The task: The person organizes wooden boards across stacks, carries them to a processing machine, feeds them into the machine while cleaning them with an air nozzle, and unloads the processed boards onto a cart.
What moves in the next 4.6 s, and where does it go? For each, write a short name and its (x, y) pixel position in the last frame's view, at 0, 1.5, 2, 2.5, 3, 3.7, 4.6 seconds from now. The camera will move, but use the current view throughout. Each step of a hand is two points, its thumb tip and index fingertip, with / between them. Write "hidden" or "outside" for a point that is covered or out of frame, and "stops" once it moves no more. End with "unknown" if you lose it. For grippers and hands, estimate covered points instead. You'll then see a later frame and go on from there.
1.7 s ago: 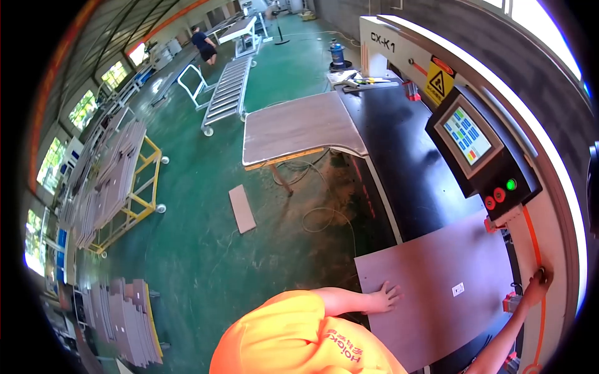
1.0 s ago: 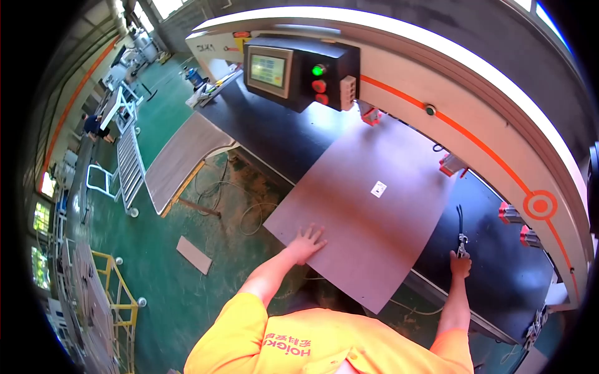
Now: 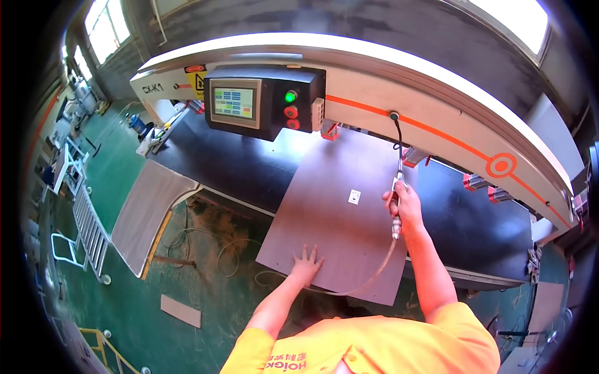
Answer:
air blow gun with hose: (398, 187) outside outside hidden hidden hidden hidden
left hand: (307, 280)/(322, 257) outside outside unknown
right hand: (400, 179)/(394, 189) outside outside unknown

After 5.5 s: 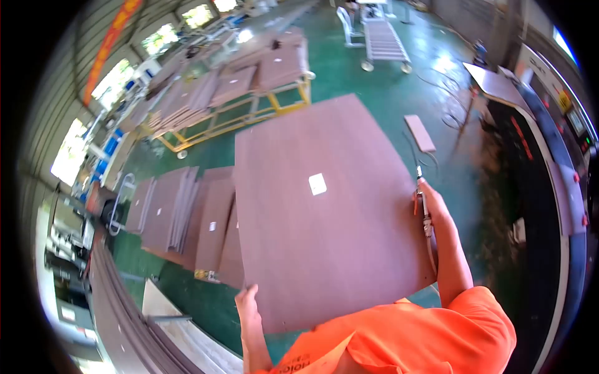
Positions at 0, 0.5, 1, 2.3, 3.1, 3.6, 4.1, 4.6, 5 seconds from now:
air blow gun with hose: (420, 190) (521, 170) (544, 175) (546, 132) (547, 105) (545, 84) (553, 136) (547, 172) (552, 195)
mauve wooden board with white label: (323, 201) (473, 119) (521, 125) (533, 112) stops
left hand: (255, 285)/(258, 287) (406, 117)/(405, 121) (483, 94)/(482, 97) (515, 104)/(522, 107) (518, 104)/(526, 108) (519, 105)/(526, 108) (520, 106)/(526, 109) (548, 158)/(546, 160) (545, 180)/(542, 180)
right hand: (421, 179)/(414, 198) (525, 164)/(516, 172) (548, 172)/(541, 173) (547, 131)/(542, 131) (549, 104)/(545, 105) (547, 83)/(543, 83) (555, 137)/(550, 135) (548, 172)/(543, 166) (554, 196)/(549, 191)

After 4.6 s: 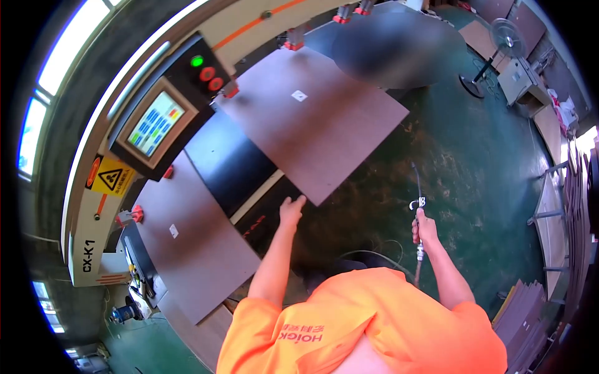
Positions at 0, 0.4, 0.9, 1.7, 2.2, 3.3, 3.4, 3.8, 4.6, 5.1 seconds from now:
mauve wooden board with white label: (302, 109) (317, 114) (343, 109) (324, 115) (313, 102) (304, 107) stops
air blow gun with hose: (419, 215) (422, 179) (438, 119) (385, 79) (382, 84) (377, 103) (373, 101) (380, 113) (380, 118) (398, 92)
left hand: (303, 198)/(293, 198) (348, 189)/(345, 194) (283, 152)/(264, 163) (399, 154)/(403, 159) (378, 149)/(361, 131) (369, 150)/(351, 129) (367, 148)/(351, 128) (365, 146)/(351, 129) (380, 160)/(358, 140) (370, 154)/(351, 128)
right hand: (415, 212)/(412, 230) (422, 172)/(420, 190) (436, 110)/(436, 122) (383, 76)/(393, 86) (377, 82)/(386, 93) (374, 103)/(388, 108) (368, 100)/(382, 109) (374, 109)/(388, 119) (372, 114)/(385, 126) (393, 90)/(402, 100)

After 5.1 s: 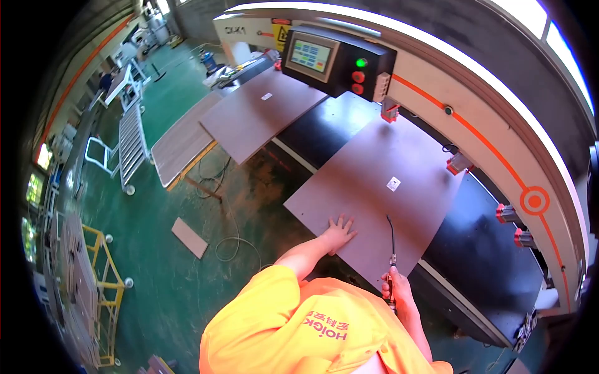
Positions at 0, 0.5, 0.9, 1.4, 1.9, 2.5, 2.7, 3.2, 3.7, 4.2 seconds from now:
air blow gun with hose: (392, 272) (352, 239) (309, 221) (305, 224) (298, 223) (281, 209) (287, 212) (296, 218) (409, 172) (406, 161)
left hand: (330, 251)/(356, 230) (319, 245)/(336, 229) (231, 252)/(228, 250) (265, 231)/(264, 227) (240, 246)/(238, 245) (246, 242)/(244, 238) (244, 240)/(242, 237) (252, 235)/(250, 231) (257, 239)/(254, 235) (253, 212)/(252, 216)
right hand: (393, 266)/(383, 278) (353, 231)/(344, 242) (309, 215)/(303, 227) (307, 217)/(299, 229) (299, 216)/(293, 227) (279, 205)/(277, 217) (285, 207)/(282, 220) (297, 212)/(292, 225) (417, 162)/(401, 169) (413, 150)/(399, 158)

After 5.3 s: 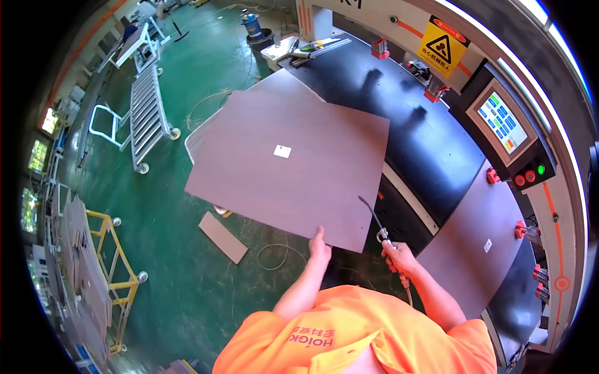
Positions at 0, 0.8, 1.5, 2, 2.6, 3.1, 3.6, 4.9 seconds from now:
air blow gun with hose: (387, 243) (378, 233) (403, 238) (368, 203) (372, 195) (376, 195) (438, 270) (425, 309)
mauve wooden board with white label: (288, 159) (271, 228) (350, 150) (358, 121) (369, 113) stops
left hand: (320, 226)/(323, 225) (236, 301)/(240, 301) (281, 193)/(272, 168) (290, 164)/(315, 150) (304, 151)/(328, 136) (308, 152)/(332, 138) (316, 165)/(343, 150) (328, 182)/(355, 163)
right hand: (386, 241)/(387, 255) (376, 228)/(377, 246) (407, 229)/(393, 242) (376, 196)/(361, 203) (378, 190)/(363, 198) (380, 189)/(367, 197) (447, 265)/(434, 265) (430, 307)/(416, 307)

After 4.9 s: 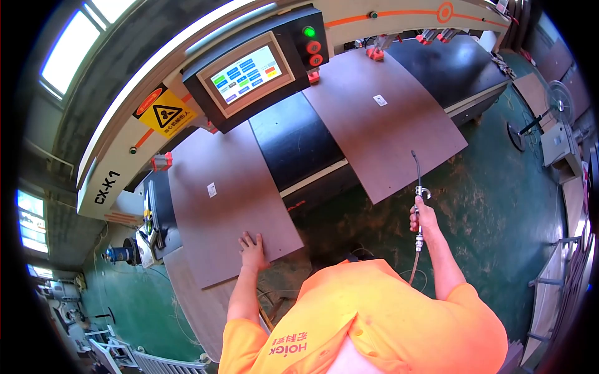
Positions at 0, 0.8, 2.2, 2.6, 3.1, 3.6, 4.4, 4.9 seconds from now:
mauve wooden board with white label: (380, 109) (380, 109) (380, 109) (380, 109) (380, 109) (385, 125) (427, 135) (516, 161)
air blow gun with hose: (418, 203) (406, 213) (380, 221) (359, 240) (446, 243) (480, 180) (490, 160) (543, 235)
left hand: (269, 265)/(257, 234) (280, 259)/(269, 228) (153, 158)/(146, 152) (162, 158)/(152, 152) (358, 194)/(346, 188) (376, 200)/(371, 199) (388, 157)/(382, 161) (506, 149)/(498, 149)
right hand: (418, 197)/(414, 212) (406, 205)/(401, 220) (380, 216)/(370, 230) (361, 234)/(355, 248) (444, 243)/(438, 256) (479, 174)/(476, 188) (491, 154)/(487, 169) (547, 231)/(538, 236)

